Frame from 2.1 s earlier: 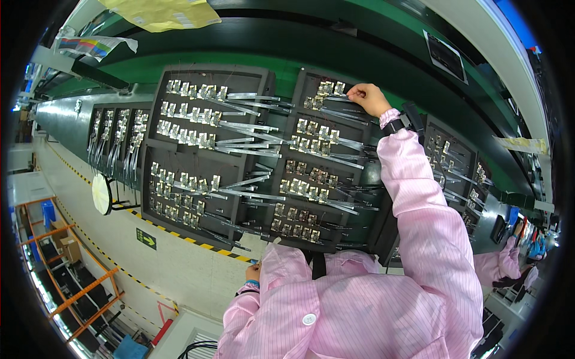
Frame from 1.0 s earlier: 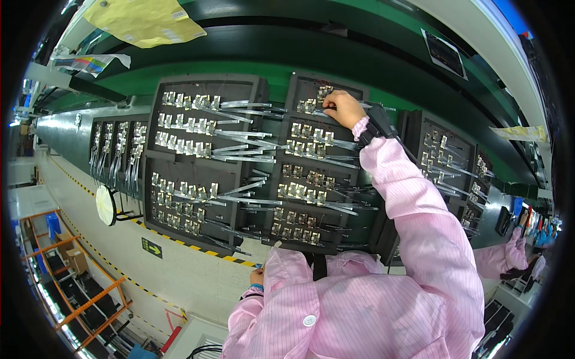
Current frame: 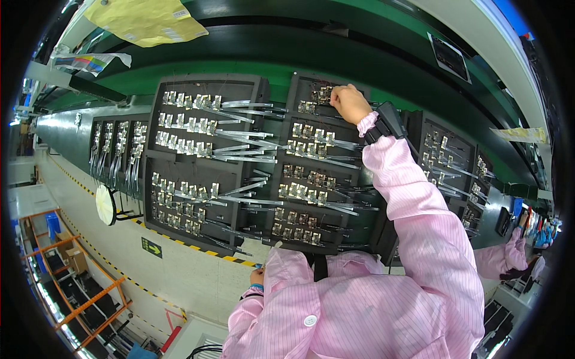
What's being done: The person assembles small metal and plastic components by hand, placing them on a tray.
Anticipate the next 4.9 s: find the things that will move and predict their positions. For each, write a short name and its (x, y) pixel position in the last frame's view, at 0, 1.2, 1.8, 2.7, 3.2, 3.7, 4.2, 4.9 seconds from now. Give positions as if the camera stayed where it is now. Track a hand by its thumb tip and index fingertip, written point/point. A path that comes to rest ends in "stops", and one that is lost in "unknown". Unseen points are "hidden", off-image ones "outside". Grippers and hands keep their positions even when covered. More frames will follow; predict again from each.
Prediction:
bunch of small metal parts with ribbon cables: (323, 93) (325, 94) (325, 94) (325, 94) (325, 94) (325, 94) (325, 95) (339, 81)
small metal part with ribbon cable: hidden (340, 103) (341, 103) (343, 104) (342, 96) (327, 112) stops
right hand: (333, 102)/(335, 102) (341, 116)/(341, 113) (336, 112)/(336, 110) (356, 110)/(356, 104) (356, 104)/(358, 99) (343, 117)/(345, 113) (342, 102)/(343, 97) (349, 87)/(353, 85)

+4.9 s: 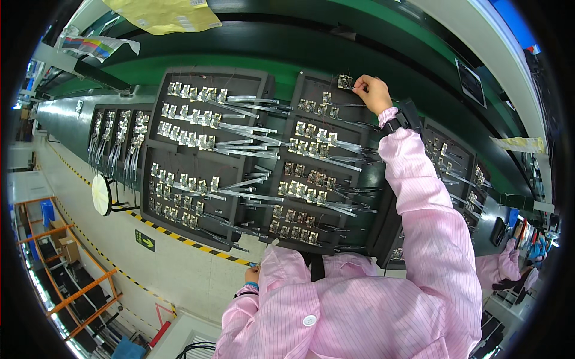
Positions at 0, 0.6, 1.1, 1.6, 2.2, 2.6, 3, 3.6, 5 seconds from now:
bunch of small metal parts with ribbon cables: (345, 83) (343, 94) (341, 96) (342, 92) (345, 81) (354, 78) (333, 93) (330, 74) (320, 90)
right hand: (355, 90)/(359, 88) (357, 101)/(357, 97) (353, 104)/(355, 100) (354, 100)/(355, 100) (358, 90)/(359, 90) (363, 88)/(364, 89) (346, 102)/(347, 101) (345, 87)/(346, 86) (335, 100)/(337, 97)

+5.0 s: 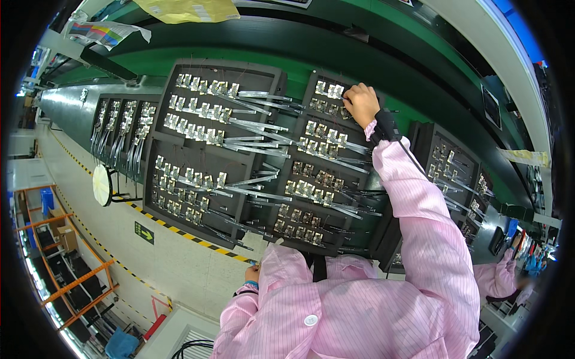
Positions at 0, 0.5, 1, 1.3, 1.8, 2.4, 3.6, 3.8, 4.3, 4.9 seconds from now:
left hand: (262, 265)/(259, 267) (262, 265)/(259, 267) (261, 264)/(259, 267) (260, 260)/(257, 263) (254, 256)/(251, 260) (253, 252)/(250, 253) (242, 254)/(241, 254) (244, 241)/(242, 239) (257, 221)/(257, 219) (302, 254)/(297, 251)
right hand: (345, 101)/(347, 97) (344, 103)/(347, 100) (352, 103)/(355, 102) (365, 95)/(366, 93) (365, 116)/(363, 111) (358, 116)/(359, 111) (362, 113)/(362, 109) (423, 145)/(425, 131) (353, 272)/(352, 273) (365, 258)/(363, 257)

